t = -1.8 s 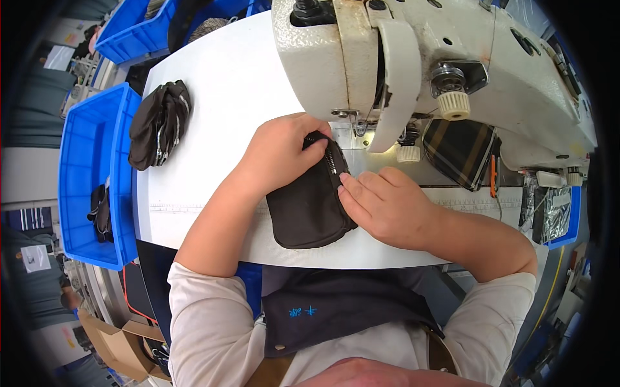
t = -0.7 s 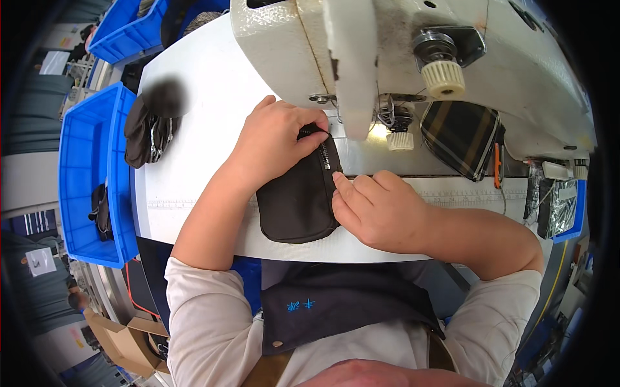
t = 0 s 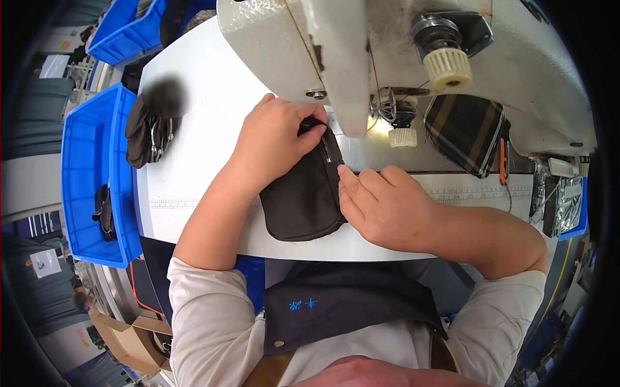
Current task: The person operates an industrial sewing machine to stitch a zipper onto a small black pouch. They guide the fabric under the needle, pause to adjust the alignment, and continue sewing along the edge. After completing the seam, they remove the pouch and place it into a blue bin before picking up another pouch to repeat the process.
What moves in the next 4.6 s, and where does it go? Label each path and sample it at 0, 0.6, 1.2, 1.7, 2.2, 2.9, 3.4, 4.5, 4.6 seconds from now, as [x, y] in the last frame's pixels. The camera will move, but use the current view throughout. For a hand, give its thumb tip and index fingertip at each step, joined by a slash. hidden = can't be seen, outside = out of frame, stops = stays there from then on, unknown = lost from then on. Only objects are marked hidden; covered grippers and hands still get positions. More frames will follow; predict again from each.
black zippered pouch with plaid panel: [302, 182] [305, 162] [310, 133] [312, 127] [314, 126] [311, 112] stops
left hand: [318, 130]/[314, 122] [328, 113]/[325, 98] [344, 84]/[352, 63] [332, 164]/[345, 133] [334, 169]/[347, 135] [324, 153]/[339, 129] [335, 144]/[339, 132] [329, 145]/[345, 134] [330, 145]/[346, 135]
right hand: [359, 203]/[349, 185] [366, 184]/[353, 168] [375, 162]/[355, 135] [368, 162]/[369, 157] [371, 174]/[365, 161] [362, 174]/[354, 156] [360, 176]/[349, 157] [359, 179]/[358, 163] [358, 179]/[359, 164]

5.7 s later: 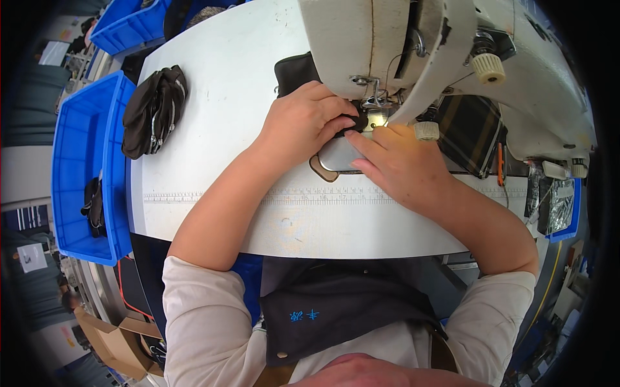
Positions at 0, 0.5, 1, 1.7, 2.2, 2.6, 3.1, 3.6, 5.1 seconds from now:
black zippered pouch with plaid panel: [320, 95] [319, 94] [317, 94] [313, 91] [312, 91] [307, 110] [308, 106] [309, 104] [309, 116]
left hand: [345, 122]/[348, 114] [343, 123]/[345, 115] [345, 121]/[345, 113] [343, 115]/[346, 109] [342, 113]/[345, 107] [345, 144]/[342, 127] [337, 142]/[344, 130] [337, 143]/[348, 133] [335, 118]/[334, 112]
right hand: [356, 166]/[356, 137] [350, 166]/[351, 135] [352, 165]/[354, 136] [354, 164]/[354, 131] [355, 162]/[354, 130] [377, 155]/[362, 137] [373, 163]/[359, 142] stops

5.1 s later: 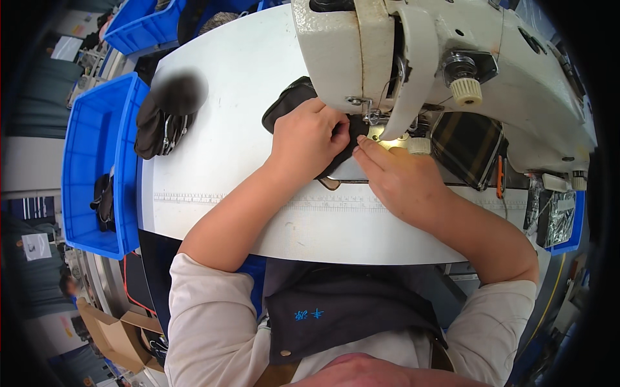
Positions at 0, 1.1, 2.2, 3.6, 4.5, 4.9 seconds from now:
black zippered pouch with plaid panel: [315, 126] [312, 135] [318, 143] stops
left hand: [340, 128]/[340, 123] [340, 144]/[357, 130] [364, 189]/[361, 135] [343, 158]/[347, 128] [344, 155]/[357, 134] [340, 170]/[361, 147]
right hand: [377, 174]/[361, 152] [379, 164]/[368, 146] [391, 174]/[376, 161] [374, 163]/[380, 145] [360, 185]/[370, 168] [368, 197]/[368, 171]

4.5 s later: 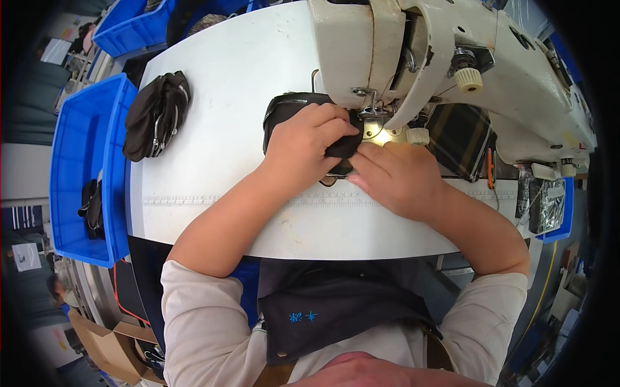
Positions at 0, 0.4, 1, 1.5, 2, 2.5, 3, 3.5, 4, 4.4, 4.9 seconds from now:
black zippered pouch with plaid panel: [313, 134] [313, 136] [314, 137] [314, 135] [313, 124] [312, 123] [312, 122] [310, 120] [311, 117] stops
left hand: [337, 151]/[351, 131] [333, 166]/[354, 143] [332, 165]/[356, 142] [335, 175]/[358, 143] [340, 156]/[354, 133] [333, 157]/[350, 142] [342, 155]/[349, 142] [339, 149]/[347, 140] [340, 143]/[351, 131] [340, 137]/[352, 128] [344, 136]/[348, 129]
right hand: [355, 181]/[364, 164] [362, 193]/[362, 167] [360, 201]/[359, 173] [362, 202]/[361, 175] [362, 189]/[363, 163] [362, 192]/[361, 162] [363, 187]/[362, 160] [364, 185]/[361, 159] [367, 177]/[364, 150] [365, 172]/[366, 144] [365, 168]/[364, 146]

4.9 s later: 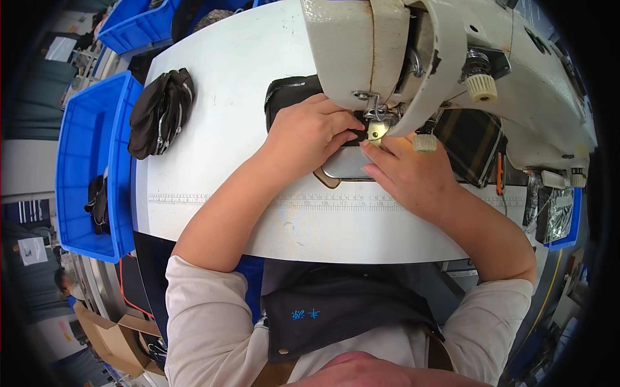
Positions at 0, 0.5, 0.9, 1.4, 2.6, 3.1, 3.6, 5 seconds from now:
black zippered pouch with plaid panel: [316, 111] [315, 111] [313, 108] [314, 106] [311, 113] [313, 113] [312, 111] [309, 123]
left hand: [349, 136]/[354, 128] [349, 137]/[355, 130] [350, 130]/[355, 123] [345, 121]/[348, 115] [333, 143]/[344, 131] [332, 144]/[348, 133] [336, 148]/[351, 137] [346, 136]/[353, 125]
right hand: [371, 170]/[370, 146] [378, 156]/[375, 141] [381, 146]/[375, 133] [381, 150]/[374, 133] [355, 170]/[352, 144] [358, 170]/[357, 149] [377, 159]/[368, 143] [384, 157]/[371, 132]

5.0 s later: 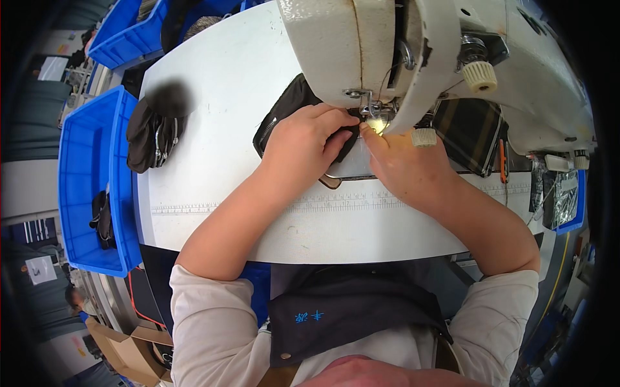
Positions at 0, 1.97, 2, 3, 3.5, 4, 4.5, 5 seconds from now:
black zippered pouch with plaid panel: [306, 124] [316, 153] [315, 154] [324, 154] stops
left hand: [344, 134]/[350, 123] [359, 117]/[348, 109] [360, 116]/[348, 110] [348, 132]/[336, 114] [317, 150]/[337, 130] [319, 151]/[335, 130] [335, 174]/[351, 151] [339, 179]/[356, 154]
right hand: [385, 153]/[370, 128] [378, 158]/[361, 135] [378, 157]/[361, 135] [387, 153]/[369, 130] [377, 173]/[378, 162] [368, 192]/[365, 175] [372, 197]/[371, 185] [372, 204]/[371, 190]

